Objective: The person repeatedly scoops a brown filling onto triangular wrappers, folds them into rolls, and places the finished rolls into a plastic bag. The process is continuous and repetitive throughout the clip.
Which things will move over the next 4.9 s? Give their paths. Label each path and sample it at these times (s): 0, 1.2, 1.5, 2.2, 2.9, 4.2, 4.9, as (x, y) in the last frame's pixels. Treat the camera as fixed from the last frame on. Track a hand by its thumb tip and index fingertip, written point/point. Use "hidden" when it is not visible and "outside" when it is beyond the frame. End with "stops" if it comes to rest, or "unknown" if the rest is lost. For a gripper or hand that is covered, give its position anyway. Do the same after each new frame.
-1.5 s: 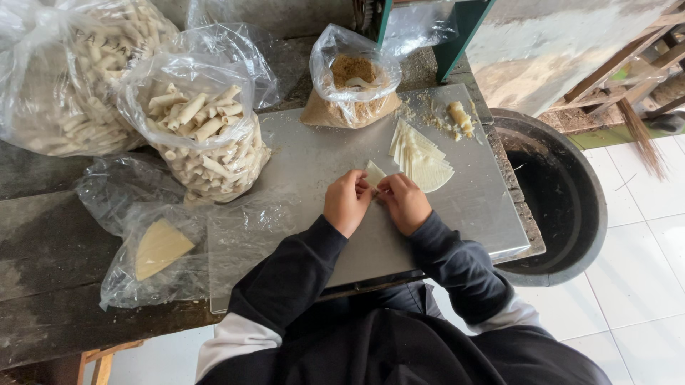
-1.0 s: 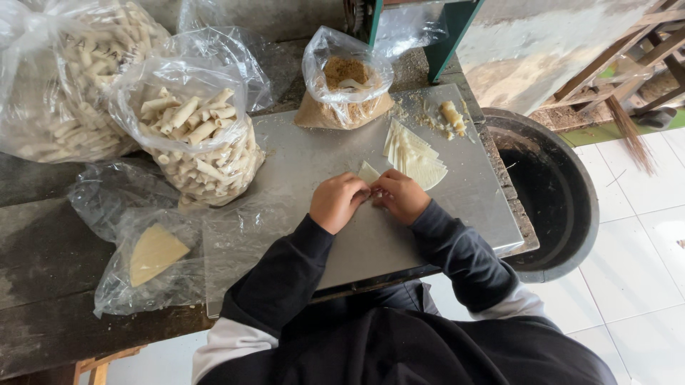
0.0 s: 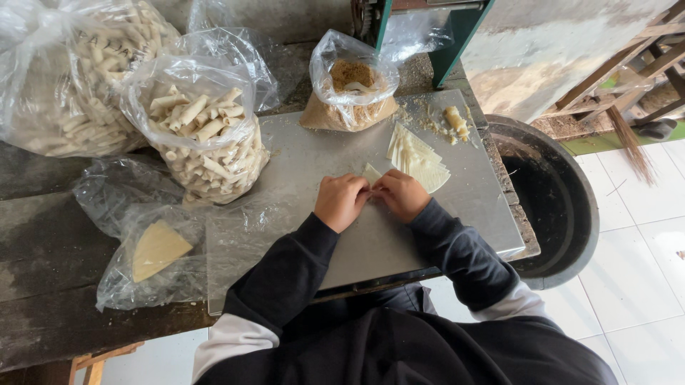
triangular pastry wrapper: (370, 178) (370, 182) (371, 184) (368, 174) (365, 158) hidden hidden
triangular pastry wrapper: hidden hidden hidden hidden hidden (405, 174) (376, 170)
left hand: (370, 191)/(366, 191) (367, 184)/(361, 185) (370, 187)/(364, 187) (363, 175)/(359, 175) (363, 159)/(356, 154) (397, 180)/(395, 176) (358, 165)/(352, 170)
right hand: (377, 197)/(376, 190) (375, 183)/(382, 179) (377, 190)/(378, 182) (373, 175)/(375, 170) (414, 130)/(417, 128) (409, 183)/(409, 174) (372, 149)/(373, 135)

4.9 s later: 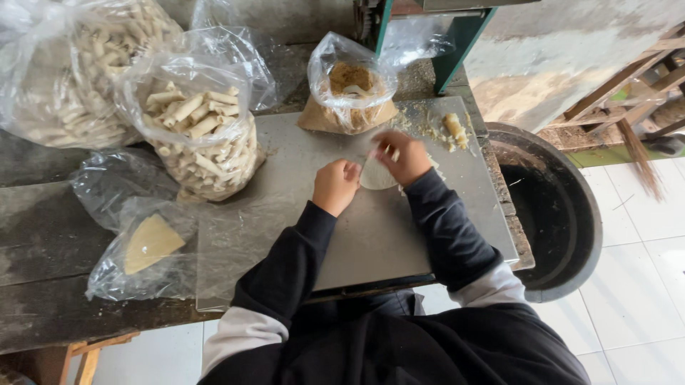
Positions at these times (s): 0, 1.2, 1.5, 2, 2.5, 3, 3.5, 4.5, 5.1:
small plastic spoon: (354, 91) (371, 78) (387, 88) (387, 172) (391, 186) (384, 178) (394, 184) (349, 89) (349, 89)
left hand: (358, 167)/(353, 173) (364, 180)/(357, 167) (361, 181)/(358, 170) (360, 184)/(357, 173) (360, 184)/(356, 172) (361, 182)/(353, 168) (358, 181)/(350, 164) (376, 185)/(370, 167) (375, 183)/(370, 166)
right hand: (373, 152)/(374, 138) (400, 57)/(389, 61) (427, 77)/(417, 80) (420, 168)/(411, 167) (428, 200)/(414, 192) (410, 182)/(397, 176) (428, 195)/(416, 188) (401, 171)/(405, 164) (401, 187)/(404, 183)

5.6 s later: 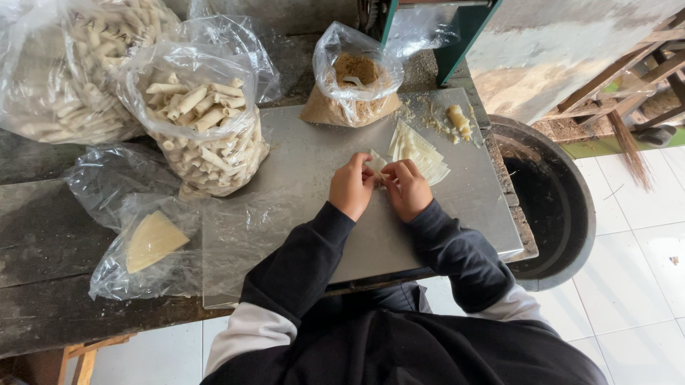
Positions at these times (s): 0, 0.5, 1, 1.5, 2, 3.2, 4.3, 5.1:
triangular pastry wrapper: (378, 171) (377, 168) (376, 167) (372, 164) (373, 167) (367, 144) (368, 148) (366, 139)
left hand: (375, 177)/(370, 160) (374, 175)/(371, 160) (376, 178)/(371, 179) (371, 174)/(367, 176) (368, 164)/(365, 162) (366, 148)/(363, 149) (365, 152)/(360, 154) (363, 147)/(364, 145)
right hand: (387, 181)/(386, 169) (387, 183)/(380, 174) (380, 190)/(380, 176) (378, 177)/(375, 171) (372, 168)/(378, 160) (368, 150)/(373, 144) (374, 150)/(375, 147) (364, 129)/(372, 123)

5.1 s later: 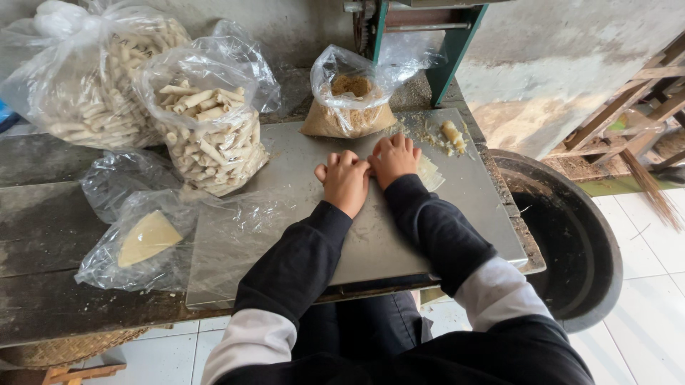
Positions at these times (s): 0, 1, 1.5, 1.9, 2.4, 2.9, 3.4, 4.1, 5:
small plastic spoon: (348, 95) (348, 95) (348, 95) (348, 95) (348, 95) (348, 95) (348, 95) (363, 87) (369, 141)
triangular pastry wrapper: (369, 167) (216, 75) (214, 85) hidden hidden hidden hidden hidden hidden
triangular pastry wrapper: hidden hidden hidden hidden (405, 167) (357, 180) (351, 184) (359, 184) (359, 185)
triangular pastry wrapper: hidden hidden (396, 169) (408, 173) (432, 134) (400, 141) (382, 175) stops
left hand: (366, 173)/(367, 171) (219, 82)/(199, 85) (392, 199)/(392, 190) (395, 185)/(391, 175) (394, 172)/(395, 175) (343, 176)/(341, 172) (338, 188)/(335, 181) (346, 184)/(339, 176) (336, 190)/(333, 182)
right hand: (368, 157)/(375, 152) (401, 137)/(407, 134) (406, 201)/(405, 189) (408, 162)/(410, 159) (438, 118)/(440, 118) (403, 135)/(404, 132) (374, 157)/(385, 140) (383, 59)/(379, 66) (405, 125)/(397, 129)

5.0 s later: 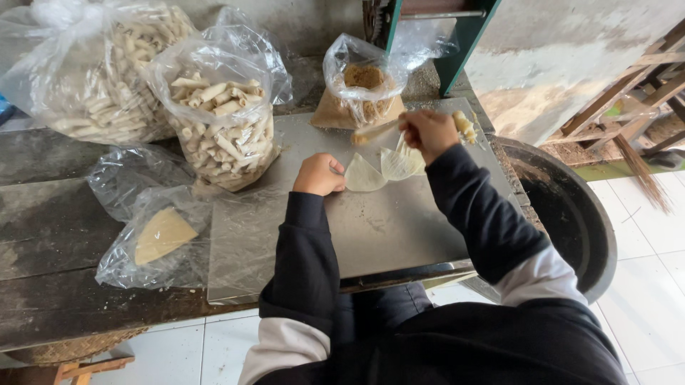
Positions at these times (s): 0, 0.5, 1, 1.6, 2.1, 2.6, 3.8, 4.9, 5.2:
small plastic spoon: (377, 132) (369, 169) (384, 181) (376, 80) (384, 76) (377, 163) (362, 78) stops
left hand: (340, 181)/(337, 172) (338, 178)/(334, 171) (337, 178)/(335, 171) (339, 178)/(336, 170) (340, 176)/(336, 170) (339, 177)/(336, 170) (352, 178)/(347, 166) (346, 186)/(346, 176) (351, 184)/(350, 179)
right hand: (410, 114)/(402, 118) (395, 160)/(389, 159) (407, 189)/(399, 182) (397, 57)/(391, 61) (423, 61)/(413, 65) (405, 152)/(397, 153) (387, 175)/(375, 163) (360, 181)/(359, 177) (358, 196)/(359, 181)

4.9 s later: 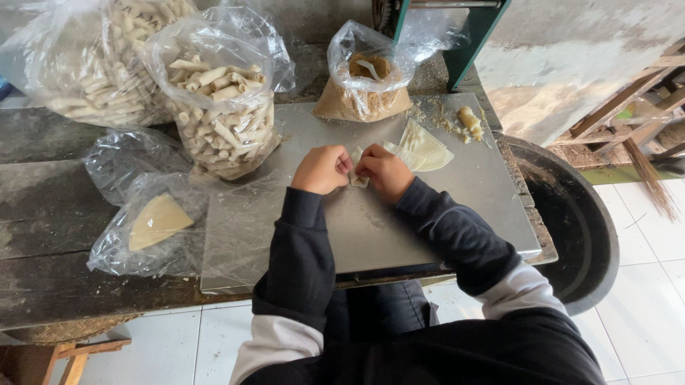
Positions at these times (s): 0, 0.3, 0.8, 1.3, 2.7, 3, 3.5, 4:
triangular pastry wrapper: (358, 171) (359, 171) (355, 162) (354, 164) (357, 163) (357, 162) (355, 160) (357, 153)
left hand: (347, 179)/(347, 169) (352, 177)/(352, 172) (351, 169)/(347, 164) (352, 166)/(349, 163) (354, 160)/(348, 159) (353, 160)/(350, 159) (353, 162)/(349, 157) (349, 147)/(339, 135)
right hand: (362, 174)/(360, 170) (359, 190)/(360, 174) (357, 173)/(358, 170) (354, 168)/(362, 163) (361, 161)/(368, 158) (361, 166)/(366, 160) (359, 160)/(364, 153) (359, 146)/(364, 139)

